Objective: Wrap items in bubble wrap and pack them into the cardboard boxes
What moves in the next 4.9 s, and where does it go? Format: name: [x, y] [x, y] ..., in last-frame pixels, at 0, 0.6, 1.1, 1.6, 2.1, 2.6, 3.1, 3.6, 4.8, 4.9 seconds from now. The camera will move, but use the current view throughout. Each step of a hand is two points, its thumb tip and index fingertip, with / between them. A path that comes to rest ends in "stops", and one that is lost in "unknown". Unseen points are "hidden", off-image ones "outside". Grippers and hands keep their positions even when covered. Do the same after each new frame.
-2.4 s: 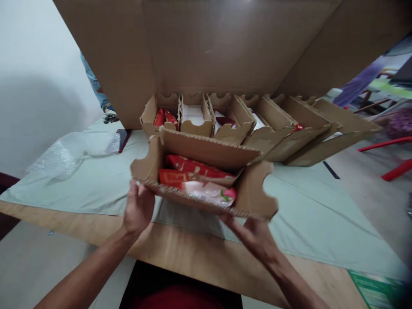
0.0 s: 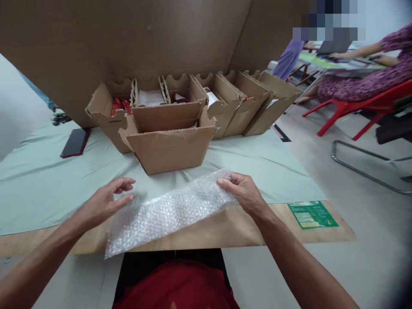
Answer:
large bubble wrap sheet: [171, 211] [179, 212] [181, 218] [190, 220] [186, 219] [189, 214] [182, 202] [179, 200] stops
left hand: [134, 193]/[135, 185] [173, 223]/[173, 213] [200, 224]/[197, 212] [213, 223]/[204, 216] [193, 184]/[191, 189] [162, 213]/[165, 205] [140, 179]/[139, 166] [171, 222]/[170, 196] [176, 206]/[176, 183] [173, 209]/[170, 187]
right hand: [216, 179]/[223, 187] [216, 181]/[221, 193] [220, 186]/[220, 198] [230, 191]/[228, 207] [241, 205]/[239, 206] [219, 178]/[222, 184] [222, 172]/[226, 167] [191, 210]/[187, 191] [177, 198]/[174, 180] [180, 202]/[180, 182]

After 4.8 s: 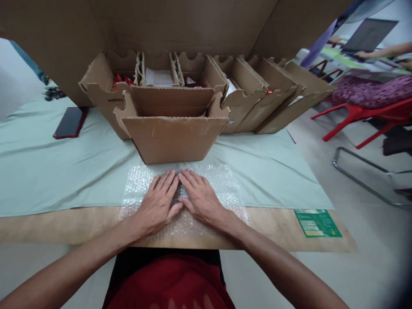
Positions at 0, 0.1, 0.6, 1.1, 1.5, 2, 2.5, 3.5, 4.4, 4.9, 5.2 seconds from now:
large bubble wrap sheet: [182, 199] [182, 199] [186, 203] [188, 214] [193, 209] [185, 202] [189, 218] [172, 260] [168, 208] [164, 209] [164, 218]
left hand: [180, 204]/[181, 179] [176, 207]/[174, 182] [140, 228]/[143, 199] [135, 236]/[140, 216] [129, 211]/[130, 208] [134, 202]/[127, 197] [127, 204]/[125, 205] [148, 257]/[164, 238] [150, 233]/[153, 215] [148, 239]/[152, 225] [158, 259]/[159, 245]
right hand: [181, 195]/[179, 175] [183, 199]/[184, 178] [242, 230]/[241, 204] [257, 239]/[246, 233] [250, 221]/[250, 203] [240, 208]/[245, 196] [243, 225]/[244, 213] outside/[182, 308] [180, 247]/[170, 231] [178, 245]/[169, 230] [181, 241]/[168, 232]

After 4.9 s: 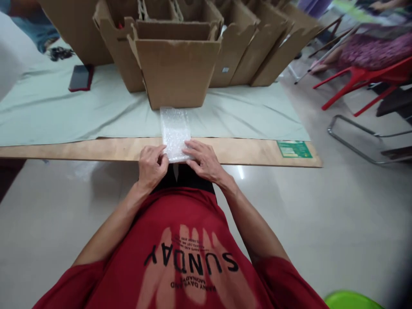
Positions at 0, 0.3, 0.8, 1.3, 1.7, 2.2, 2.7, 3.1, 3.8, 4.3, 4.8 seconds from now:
large bubble wrap sheet: [175, 136] [176, 137] [175, 136] [175, 136] [173, 133] [178, 132] [179, 127] [183, 118] [188, 117] outside [172, 59]
left hand: [164, 157]/[166, 149] [173, 162]/[173, 154] [169, 146]/[169, 144] [168, 151]/[170, 147] [167, 135]/[167, 133] [171, 140]/[173, 136] [172, 126]/[170, 119] [173, 131]/[171, 126] [182, 123]/[188, 111] [150, 59]/[158, 57] [149, 77]/[159, 73]
right hand: [187, 163]/[180, 154] [189, 155]/[179, 152] [191, 148]/[188, 138] [186, 146]/[179, 144] [185, 148]/[178, 140] [181, 147]/[178, 137] [183, 135]/[181, 123] [186, 122]/[183, 118] [193, 119]/[188, 110] outside [173, 55]/[163, 58]

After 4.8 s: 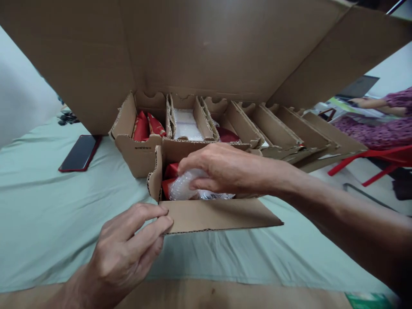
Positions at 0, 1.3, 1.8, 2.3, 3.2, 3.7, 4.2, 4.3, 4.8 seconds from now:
open cardboard box with red snack packets: [206, 193] [206, 193] [207, 192] [166, 218] outside outside [54, 160] [65, 147] [74, 141]
large bubble wrap sheet: [193, 186] hidden hidden hidden hidden hidden hidden hidden [50, 129]
left hand: [155, 224]/[172, 222] [144, 216]/[123, 177] [188, 208]/[173, 180] [127, 282]/[129, 232] outside outside unknown
right hand: [194, 180]/[181, 181] [302, 182]/[288, 174] [255, 206]/[235, 171] [270, 277]/[233, 190] [78, 188]/[89, 164] [114, 220]/[119, 185] [119, 217]/[123, 192] [120, 216]/[123, 193] [123, 217]/[122, 197]

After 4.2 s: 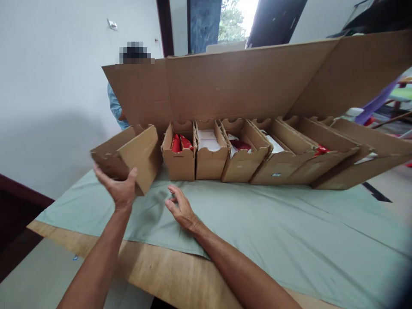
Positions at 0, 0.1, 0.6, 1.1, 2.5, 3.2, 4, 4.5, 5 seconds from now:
open cardboard box with red snack packets: [138, 162] [142, 156] [148, 156] stops
smartphone in red case: hidden hidden hidden [137, 162] [124, 172] [124, 172] [124, 172] [124, 172] hidden
right hand: [164, 202]/[165, 188] [164, 202]/[165, 188] [165, 205]/[165, 192] [167, 205]/[166, 192] [166, 207]/[163, 193] [165, 208]/[163, 195] [220, 187]/[216, 181] [239, 157]/[236, 153] [291, 159]/[288, 144]

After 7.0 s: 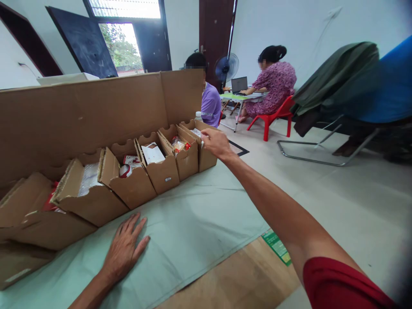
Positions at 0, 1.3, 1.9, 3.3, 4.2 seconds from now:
small bubble wrap pouch: hidden hidden [210, 130] [137, 259] [137, 257]
left hand: [145, 235]/[146, 219] [147, 235]/[147, 218] [147, 235]/[146, 219] [123, 249]/[125, 232] [119, 287]/[125, 274]
right hand: [205, 136]/[201, 135] [197, 143]/[198, 139] [212, 123]/[213, 124] [174, 147]/[175, 144] [150, 215]/[149, 223]

